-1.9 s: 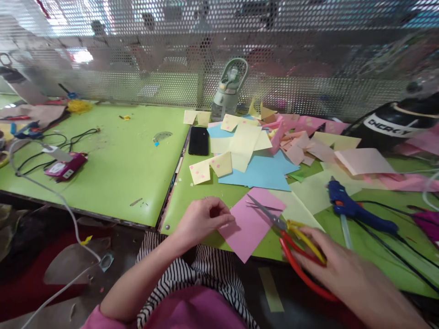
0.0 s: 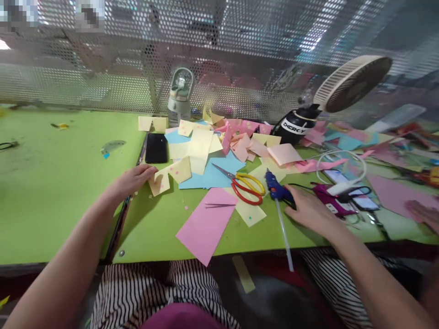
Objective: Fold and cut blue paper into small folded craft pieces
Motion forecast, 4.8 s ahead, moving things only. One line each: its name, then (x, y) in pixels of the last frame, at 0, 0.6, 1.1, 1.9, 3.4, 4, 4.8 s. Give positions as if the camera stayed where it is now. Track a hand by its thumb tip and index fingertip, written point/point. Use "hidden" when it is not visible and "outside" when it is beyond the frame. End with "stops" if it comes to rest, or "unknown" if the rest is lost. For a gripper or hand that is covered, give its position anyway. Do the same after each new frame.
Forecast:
blue hot glue gun: (278, 190) (268, 179) (205, 176) (197, 178) (200, 178) (199, 178) (252, 181)
left hand: (157, 167)/(158, 175) (163, 168)/(166, 172) stops
right hand: (288, 200)/(284, 187) (269, 186)/(265, 190) (207, 182)/(210, 191) (201, 185)/(209, 195) stops

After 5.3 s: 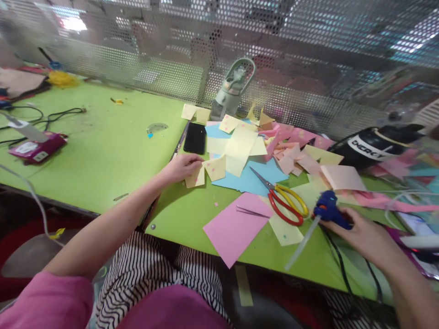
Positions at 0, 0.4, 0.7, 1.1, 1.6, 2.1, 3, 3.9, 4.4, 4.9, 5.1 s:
blue hot glue gun: (330, 210) (321, 217) stops
metal tweezers: (253, 213) (253, 213) (253, 213) (246, 210) (252, 211) (232, 212) (235, 241) (230, 238) (236, 229) (233, 238) (227, 237)
left hand: (199, 163)/(204, 165) (200, 165)/(202, 167) (201, 165)/(202, 167) (198, 163)/(201, 165) (211, 180)/(210, 184) (203, 212)/(214, 203) (198, 238)/(213, 228) (198, 236)/(212, 227) (198, 220)/(210, 211) (201, 237)/(211, 233) (202, 237)/(212, 231)
right hand: (319, 213)/(330, 214) (302, 227)/(298, 223) (275, 235)/(270, 235) (241, 209)/(240, 208) (261, 210)/(265, 217) (242, 205)/(239, 212) (241, 232)/(244, 243) (235, 230)/(238, 245) (242, 225)/(254, 243) (245, 239)/(244, 251) (234, 234)/(241, 251)

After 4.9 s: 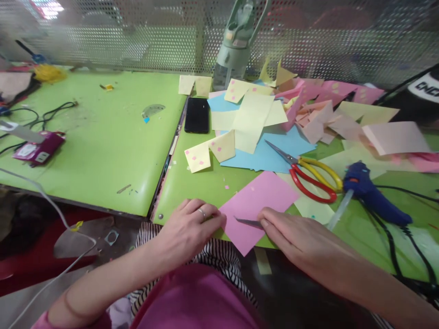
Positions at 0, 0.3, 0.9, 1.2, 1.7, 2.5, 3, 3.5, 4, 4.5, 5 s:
metal tweezers: (250, 222) (243, 221) (244, 224) (243, 224) (239, 224) (248, 215) (244, 219) (238, 216) (235, 215) (249, 186) (238, 159)
left hand: (213, 224)/(224, 219) (215, 224)/(225, 217) (215, 225)/(224, 217) (216, 226)/(223, 217) (216, 225)/(225, 216) (212, 195)/(215, 195) (222, 215)/(223, 216) (221, 218)/(221, 217) (221, 219)/(220, 218) (207, 168)/(212, 163) (216, 147)/(211, 148)
right hand: (265, 225)/(263, 237) (250, 219)/(260, 237) (247, 219)/(259, 237) (244, 218)/(256, 237) (243, 218)/(257, 237) (259, 216)/(251, 221) (251, 221)/(251, 229) (240, 215)/(246, 228) (237, 213)/(249, 228) (250, 186)/(255, 198) (239, 155)/(243, 169)

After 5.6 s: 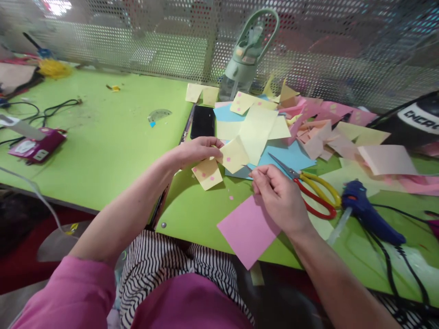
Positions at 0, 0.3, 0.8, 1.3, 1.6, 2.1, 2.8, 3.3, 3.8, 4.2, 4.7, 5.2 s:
metal tweezers: (250, 171) (246, 201) (243, 226) (238, 225) (237, 222) (236, 219) (233, 220) (245, 199) (245, 170) (246, 167) (244, 167) (243, 165)
left hand: (221, 156)/(224, 154) (217, 153)/(221, 149) (216, 242)/(224, 229) (216, 241)/(224, 225) (219, 242)/(225, 227) (219, 243)/(223, 223) (214, 237)/(221, 221) (214, 175)/(217, 177) (223, 152)/(217, 146) (229, 160)/(221, 155) (227, 158)/(226, 154) (228, 159)/(226, 154)
right hand: (253, 172)/(255, 183) (251, 202)/(253, 213) (248, 224)/(257, 240) (243, 222)/(256, 241) (240, 220)/(254, 237) (239, 218)/(254, 235) (235, 218)/(250, 238) (249, 199)/(253, 214) (249, 171)/(253, 185) (248, 167)/(252, 180) (247, 166)/(249, 179) (246, 165)/(248, 178)

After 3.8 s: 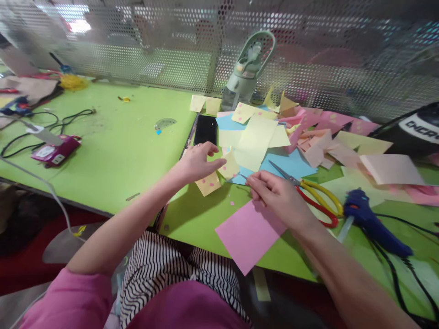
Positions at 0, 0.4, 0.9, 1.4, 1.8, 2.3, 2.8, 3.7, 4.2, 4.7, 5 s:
metal tweezers: (244, 177) (245, 175) (243, 174) (242, 172) (243, 171) (241, 172) (246, 168) (277, 167) (307, 158) (292, 159) (298, 160)
folded yellow paper with pink dots: (218, 172) (217, 172) (217, 171) (217, 172) (217, 172) (216, 172) (217, 172) (234, 174) (268, 148) (257, 144) (260, 144)
left hand: (223, 160)/(217, 154) (229, 167)/(221, 162) (227, 165)/(227, 161) (228, 166)/(226, 161) (228, 166)/(226, 161) (229, 167)/(226, 162) (228, 167)/(226, 161) (244, 152)/(241, 155) (289, 186)/(273, 173) (278, 158)/(265, 157) (279, 172)/(270, 161)
right hand: (248, 177)/(252, 192) (247, 174)/(251, 186) (246, 173)/(249, 186) (245, 173)/(248, 185) (245, 172)/(248, 184) (244, 172)/(249, 186) (248, 169)/(249, 179) (263, 166)/(270, 178) (303, 154)/(300, 178) (286, 160)/(285, 178) (286, 160)/(287, 172)

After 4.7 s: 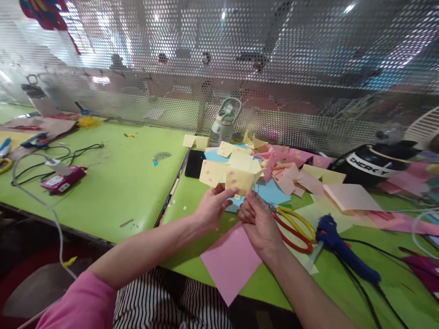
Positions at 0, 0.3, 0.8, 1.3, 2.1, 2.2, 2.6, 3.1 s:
metal tweezers: (253, 188) (259, 189) (267, 186) (260, 189) stops
folded yellow paper with pink dots: (228, 176) (232, 176) (239, 175) (234, 178) stops
left hand: (241, 187)/(235, 187) (245, 198)/(240, 190) (208, 168)/(210, 168) (225, 184)/(222, 178) (225, 182)/(223, 176) stops
right hand: (247, 189)/(253, 203) (249, 189)/(254, 198) (259, 185)/(252, 181) (253, 186)/(247, 182) unknown

